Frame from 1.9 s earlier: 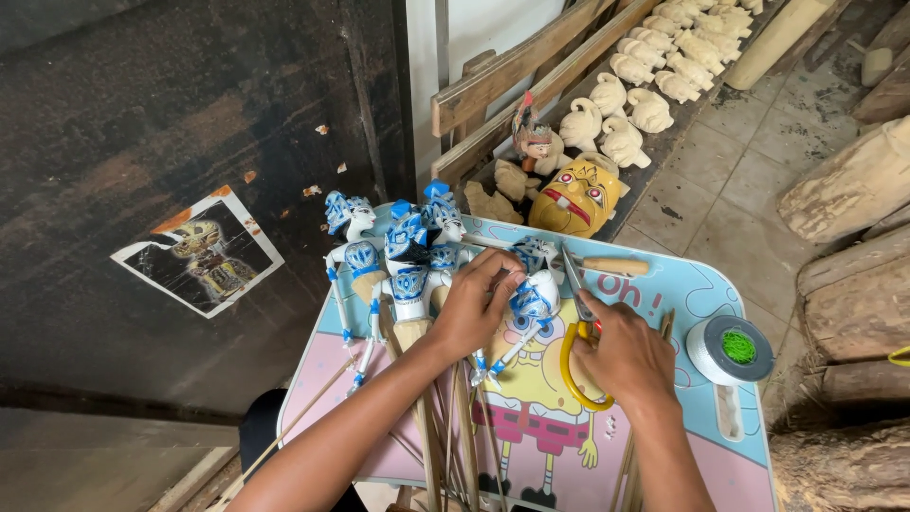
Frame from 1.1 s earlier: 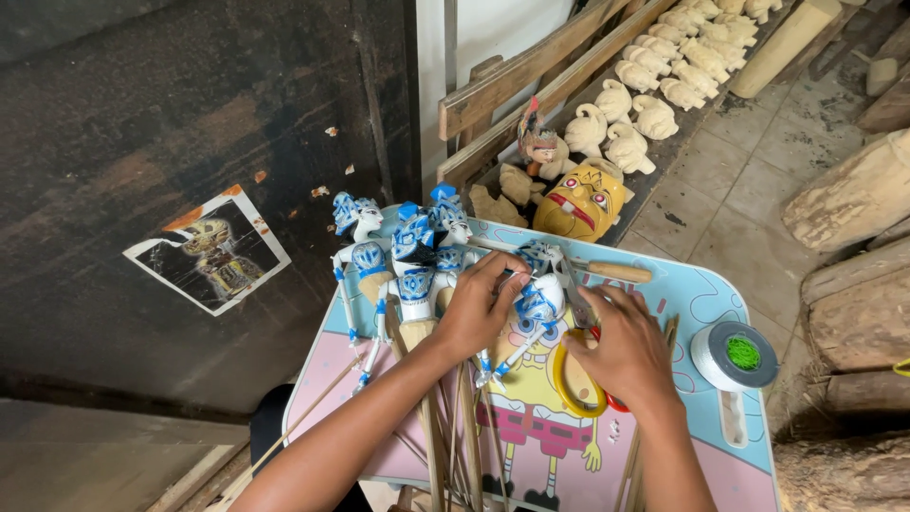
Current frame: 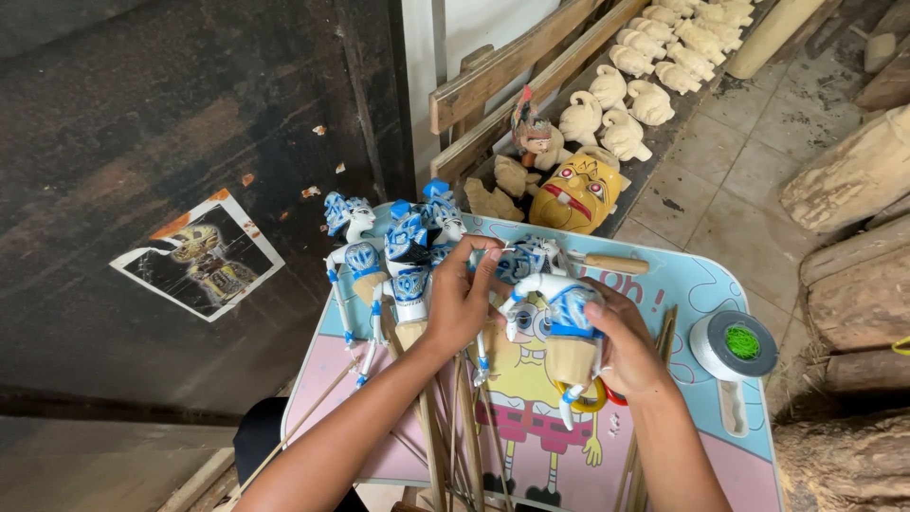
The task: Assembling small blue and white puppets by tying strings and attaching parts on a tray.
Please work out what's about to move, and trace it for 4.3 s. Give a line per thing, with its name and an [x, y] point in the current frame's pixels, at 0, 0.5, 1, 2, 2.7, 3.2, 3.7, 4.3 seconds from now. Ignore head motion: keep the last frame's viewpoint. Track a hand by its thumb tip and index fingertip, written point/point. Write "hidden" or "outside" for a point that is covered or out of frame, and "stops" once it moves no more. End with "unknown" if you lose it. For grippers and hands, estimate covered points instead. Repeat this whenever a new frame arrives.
headless blue and white puppet torso with arms: [573, 319] [534, 314] stops
thin bamboo rods: [630, 441] [630, 441] [630, 441] [639, 405] [644, 387] [632, 340] [553, 376] [546, 376]
left hand: [489, 254]/[499, 254] [508, 276]/[511, 275] [520, 290]/[521, 290] [522, 289]/[526, 290] [525, 286]/[527, 286] [526, 288]/[530, 287] stops
right hand: [582, 302]/[564, 287] [530, 305]/[547, 288] [534, 311]/[553, 281] [652, 357]/[660, 345] [635, 328]/[649, 317] [635, 290]/[649, 270] [552, 336]/[553, 309] [540, 333]/[547, 309]

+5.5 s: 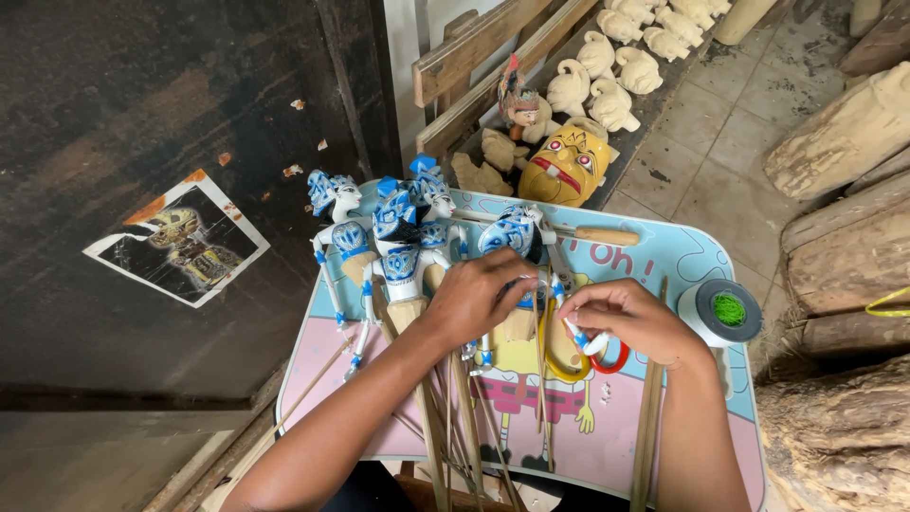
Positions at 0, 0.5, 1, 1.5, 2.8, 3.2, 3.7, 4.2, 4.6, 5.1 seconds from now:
left hand: [533, 282]/[534, 283] [542, 300]/[546, 295] [541, 286]/[546, 260] [451, 223]/[467, 205] [548, 280]/[541, 274] [546, 283]/[535, 284] [425, 239]/[453, 199] [449, 232]/[488, 214] [532, 278]/[524, 241] [531, 289]/[521, 247]
right hand: [570, 314]/[556, 315] [568, 301]/[558, 291] [559, 285]/[554, 283] [567, 277]/[562, 279] [650, 236]/[646, 224] [551, 295]/[547, 272] [567, 280]/[567, 273] [565, 278]/[567, 273] [579, 262]/[591, 260] [585, 257]/[603, 261]

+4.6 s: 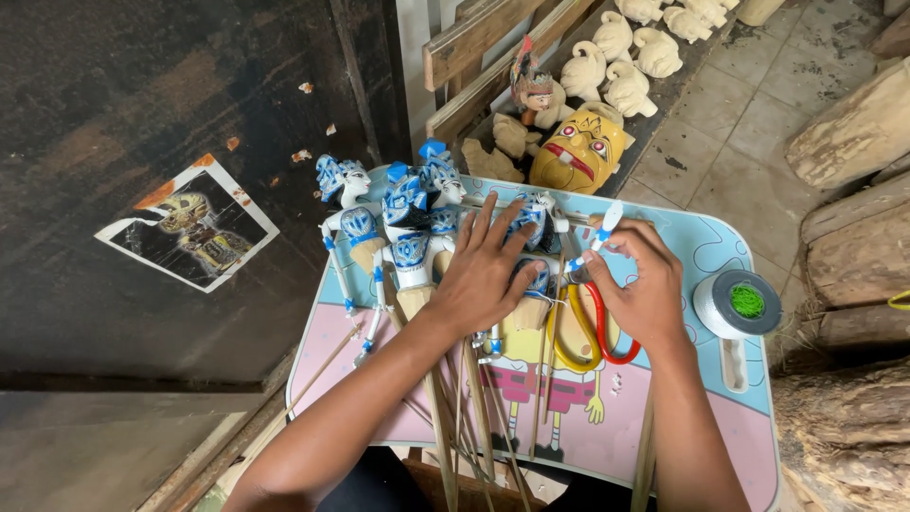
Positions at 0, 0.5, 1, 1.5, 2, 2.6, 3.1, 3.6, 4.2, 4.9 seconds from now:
headless blue and white puppet torso with arms: [533, 284] [532, 285] [533, 283] [535, 291] [535, 289] [534, 288] [539, 292] [569, 267] [569, 297] [568, 295]
needle with white string: [547, 299] [547, 299] [547, 299] hidden hidden hidden hidden hidden [575, 314] [574, 311]
left hand: [541, 265]/[532, 227] [540, 276]/[530, 233] [536, 284]/[528, 243] [535, 284]/[539, 253] [530, 267]/[526, 251] [495, 259]/[521, 234] [513, 264]/[522, 246] [501, 256]/[522, 246] [551, 287]/[562, 257] [478, 223]/[503, 210]
right hand: [589, 250]/[602, 248] [596, 245]/[615, 248] [582, 249]/[603, 253] [581, 251]/[596, 252] [584, 251]/[593, 248] [586, 247]/[592, 251] [617, 237]/[621, 237] [667, 224]/[665, 219] [656, 232]/[647, 224] [641, 235]/[631, 228]

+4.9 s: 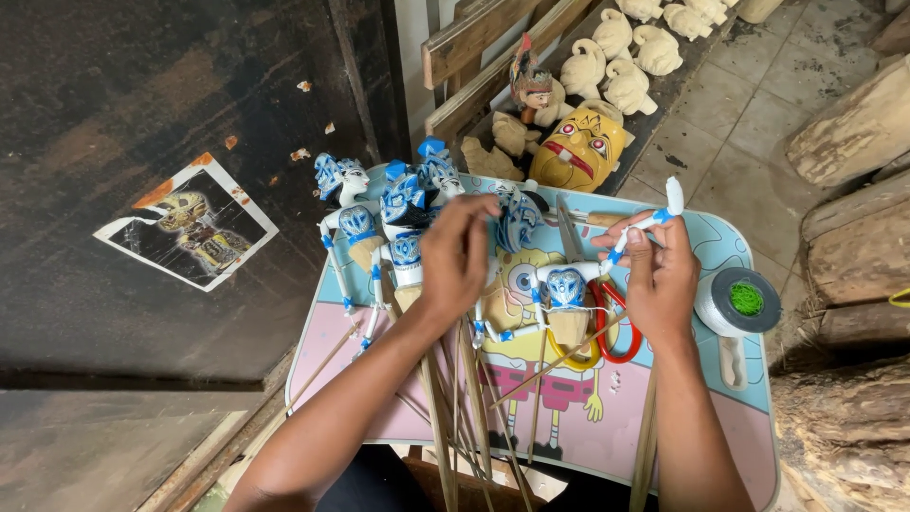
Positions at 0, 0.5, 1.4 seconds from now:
left hand: [475, 221]/[501, 207] [486, 218]/[506, 210] [555, 277]/[563, 238]
right hand: [639, 233]/[629, 226] [632, 236]/[623, 230] [575, 253]/[575, 247]

